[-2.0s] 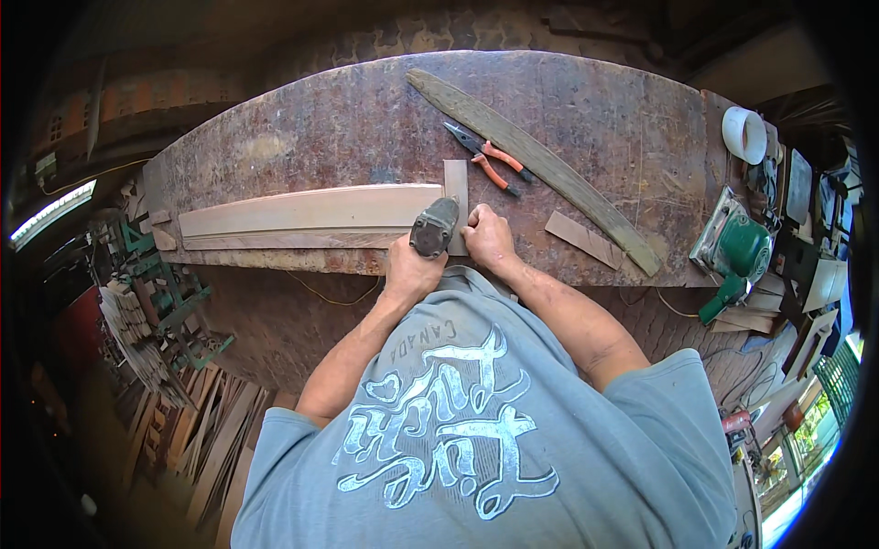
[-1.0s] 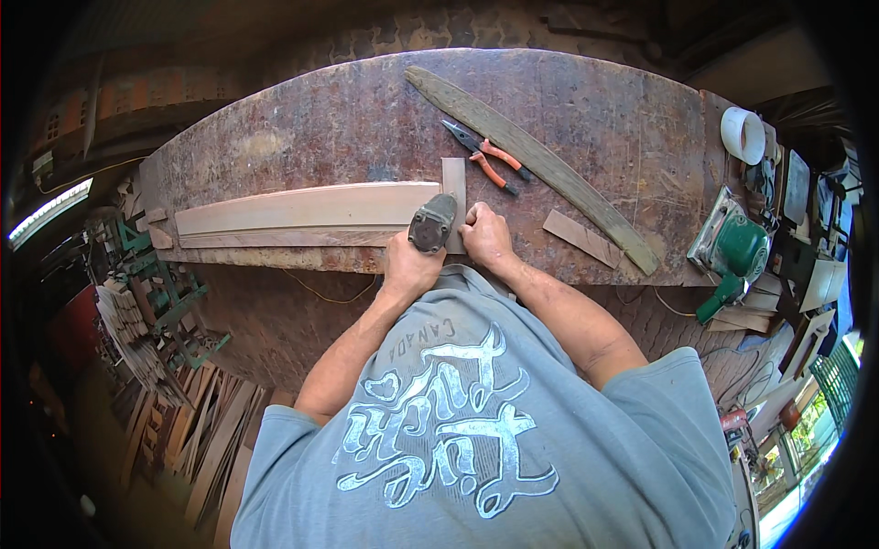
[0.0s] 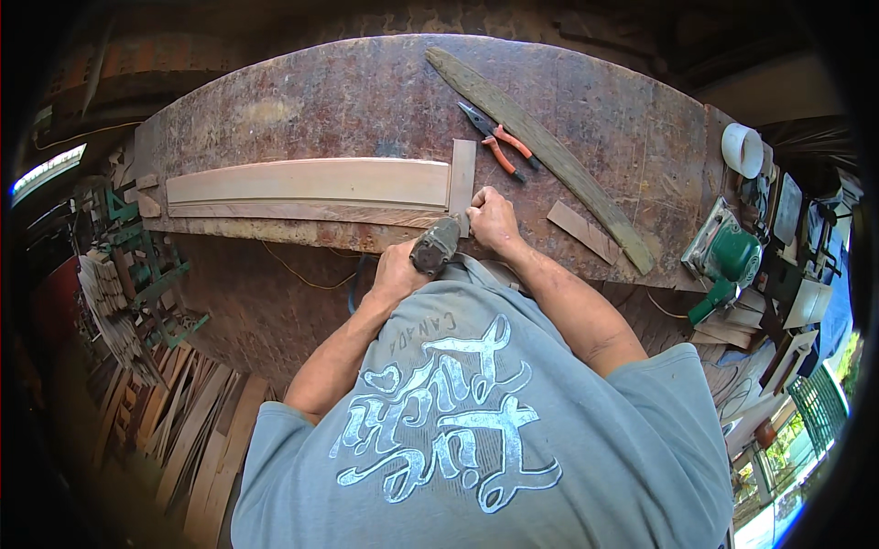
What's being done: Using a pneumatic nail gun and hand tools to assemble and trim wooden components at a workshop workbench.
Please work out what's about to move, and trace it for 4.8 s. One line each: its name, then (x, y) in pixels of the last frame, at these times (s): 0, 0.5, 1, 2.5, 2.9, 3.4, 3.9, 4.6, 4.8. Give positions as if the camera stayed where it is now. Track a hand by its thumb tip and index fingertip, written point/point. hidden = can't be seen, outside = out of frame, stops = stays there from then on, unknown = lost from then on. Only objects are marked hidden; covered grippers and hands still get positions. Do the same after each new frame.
pneumatic nail gun: (435, 246) (427, 251) (366, 280) (240, 318) (197, 301) (171, 271) (153, 230) (166, 223) (166, 221)
short flat wooden strip: (584, 232) (584, 232) (617, 259) (181, 185) (169, 191) stops
left hand: (435, 267)/(432, 249) (432, 273)/(427, 255) (384, 299)/(376, 279) (240, 319)/(241, 316) (199, 300)/(200, 302) (174, 277)/(176, 272) (156, 237)/(159, 242) (169, 231)/(170, 233) (169, 229)/(170, 233)
right hand: (471, 208)/(477, 207) (480, 211)/(485, 208) (585, 248)/(599, 222) (178, 158)/(184, 152) (178, 163)/(170, 162) (185, 161)/(179, 168) stops

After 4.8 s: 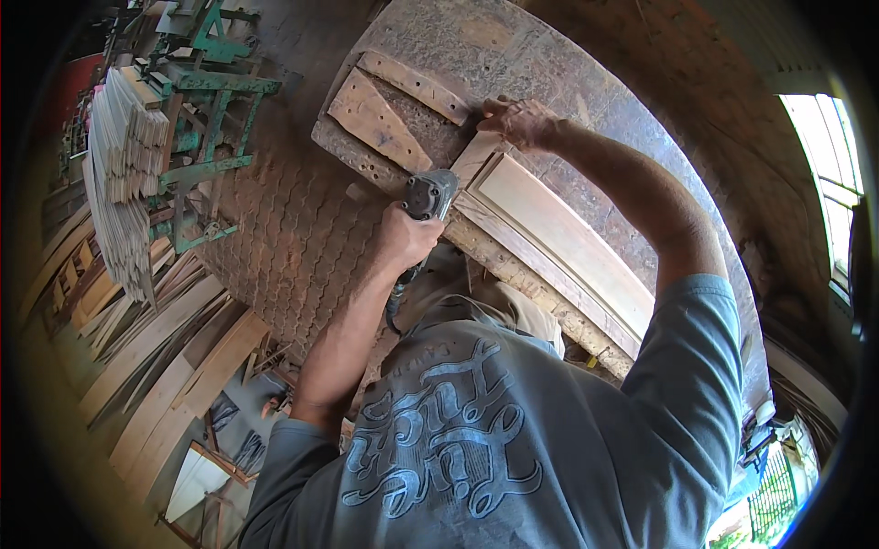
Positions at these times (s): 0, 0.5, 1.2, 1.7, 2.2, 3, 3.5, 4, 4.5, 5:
pneumatic nail gun: (429, 198) (429, 197) (430, 180) (452, 159) (454, 159) (369, 253) (373, 228) (482, 302) (567, 409) (656, 413)
left hand: (433, 219)/(429, 225) (431, 219)/(428, 225) (439, 201)/(438, 207) (455, 186)/(449, 193) (456, 187)/(449, 193) (373, 283)/(371, 270) (380, 239)/(376, 244) (470, 306)/(465, 305) (540, 399)/(561, 394) (637, 411)/(640, 402)
right hand: (504, 133)/(481, 130) (504, 132)/(483, 131) (498, 130)/(477, 125) (496, 135)/(479, 127) (498, 133)/(480, 127) (490, 282)/(492, 267) (474, 328)/(487, 318) (475, 371)/(472, 369) (511, 394)/(507, 393) (546, 405)/(541, 401)

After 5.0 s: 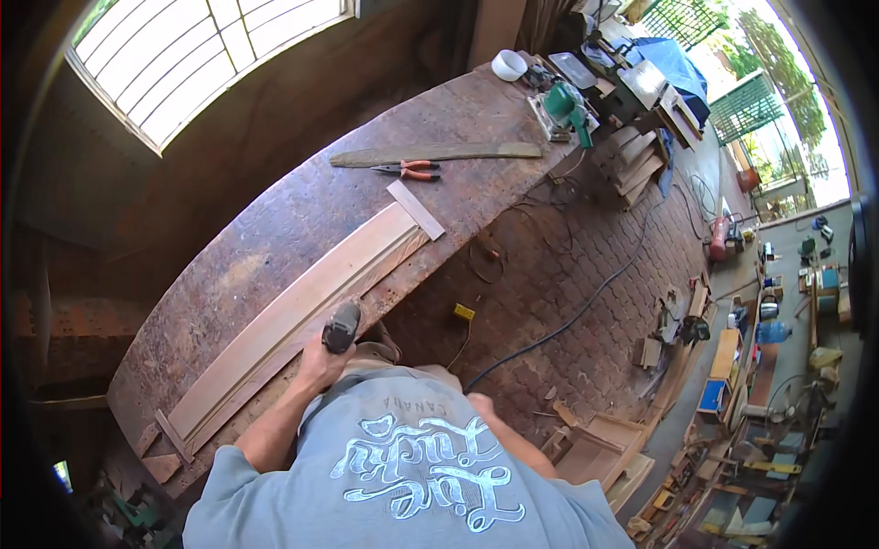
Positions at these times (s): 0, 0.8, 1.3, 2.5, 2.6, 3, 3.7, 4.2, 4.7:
pneumatic nail gun: (341, 328) (330, 275) (334, 282) stops
long weathered tapered wooden slat: (439, 151) (439, 151) (444, 166) (368, 217) (361, 223) (382, 221) (407, 187) (441, 180) (436, 194)
left hand: (360, 345)/(353, 340) (353, 288)/(341, 289) (422, 291)/(414, 302) (422, 262)/(419, 273) (417, 238)/(414, 245) (367, 216)/(377, 204) (418, 217)/(422, 216) (442, 253)/(440, 255) (446, 262)/(441, 268)
right hand: (470, 399)/(468, 403) (475, 229)/(473, 220) (503, 168)/(499, 149) (464, 200)/(467, 197) (462, 204)/(459, 200) (474, 197)/(454, 166) (506, 229)/(509, 232) (499, 232)/(503, 244) (492, 241)/(493, 246)

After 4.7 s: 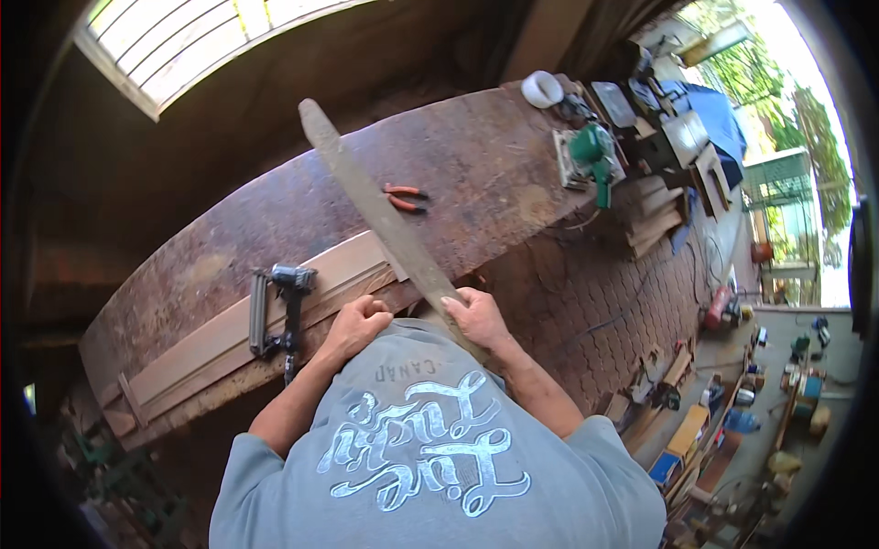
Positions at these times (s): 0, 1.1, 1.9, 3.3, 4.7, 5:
orange-handled pliers: (393, 195) (389, 197) (468, 208) (502, 206) (568, 209) (564, 202)
long weathered tapered wooden slat: (397, 235) (502, 194) (497, 176) (506, 164) (596, 158) (613, 153)
left hand: (389, 317)/(385, 319) (395, 211)/(395, 219) (451, 234)/(455, 237) (493, 241)/(491, 243) (549, 251)/(527, 252) (547, 233)/(534, 236)
right hand: (446, 300)/(448, 302) (533, 243)/(530, 247) (529, 219)/(529, 223) (508, 226)/(496, 209) (653, 221)/(648, 197) (668, 175)/(670, 169)

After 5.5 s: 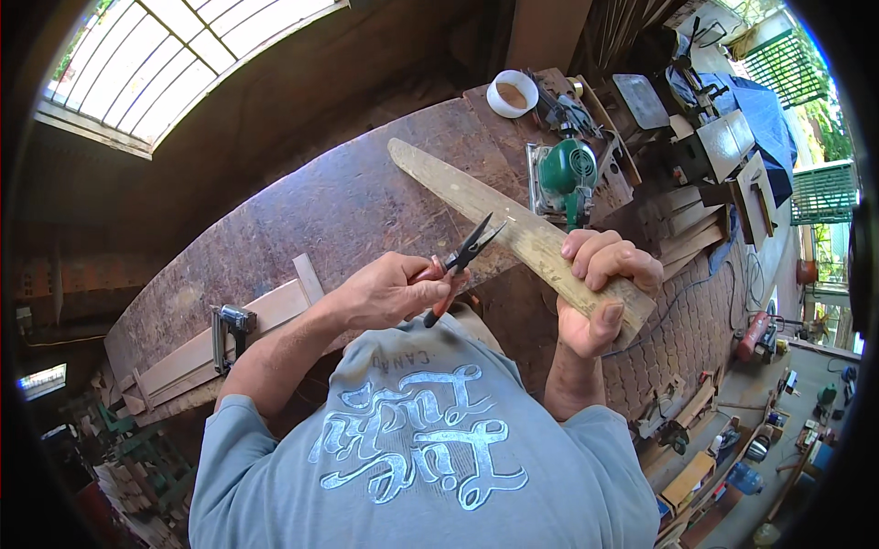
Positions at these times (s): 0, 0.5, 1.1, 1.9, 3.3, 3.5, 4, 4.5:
orange-handled pliers: (455, 266) (452, 275) (434, 270) (407, 248) (466, 264) (520, 297) (373, 261) (409, 284)
long weathered tapered wooden slat: (512, 226) (513, 232) (511, 231) (484, 238) (515, 234) (485, 218) (446, 223) (446, 223)
left hand: (448, 284)/(449, 290) (448, 279)/(454, 299) (433, 290)/(456, 290) (401, 277)/(400, 275) (462, 297)/(457, 307) (495, 320)/(489, 335) (387, 285)/(386, 291) (404, 308)/(395, 307)
right hand: (614, 320)/(627, 251) (592, 351)/(607, 270) (582, 305)/(605, 227) (542, 316)/(581, 241) (612, 296)/(623, 253) (598, 266)/(606, 244) (527, 302)/(515, 307) (426, 273)/(418, 254)

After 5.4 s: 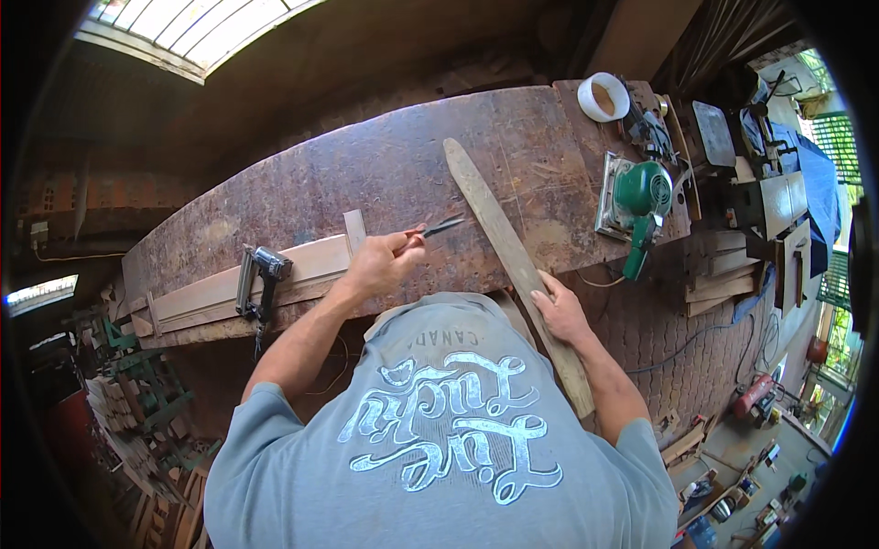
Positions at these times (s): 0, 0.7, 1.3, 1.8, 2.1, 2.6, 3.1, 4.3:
orange-handled pliers: (422, 235) (438, 231) (453, 234) (443, 246) (433, 242) (431, 235) stops
long weathered tapered wooden slat: (521, 270) (517, 301) (512, 298) stops
left hand: (417, 253)/(413, 250) (441, 224)/(413, 242) (452, 228)/(425, 241) (436, 257)/(420, 260) (426, 250)/(410, 252) (424, 240)/(414, 240) stops
right hand: (533, 296)/(536, 275) (534, 334)/(539, 306) (534, 332)/(538, 303) (533, 333)/(537, 305) (535, 337)/(540, 306) (532, 336)/(536, 306) (533, 336)/(536, 309) (536, 329)/(538, 302)

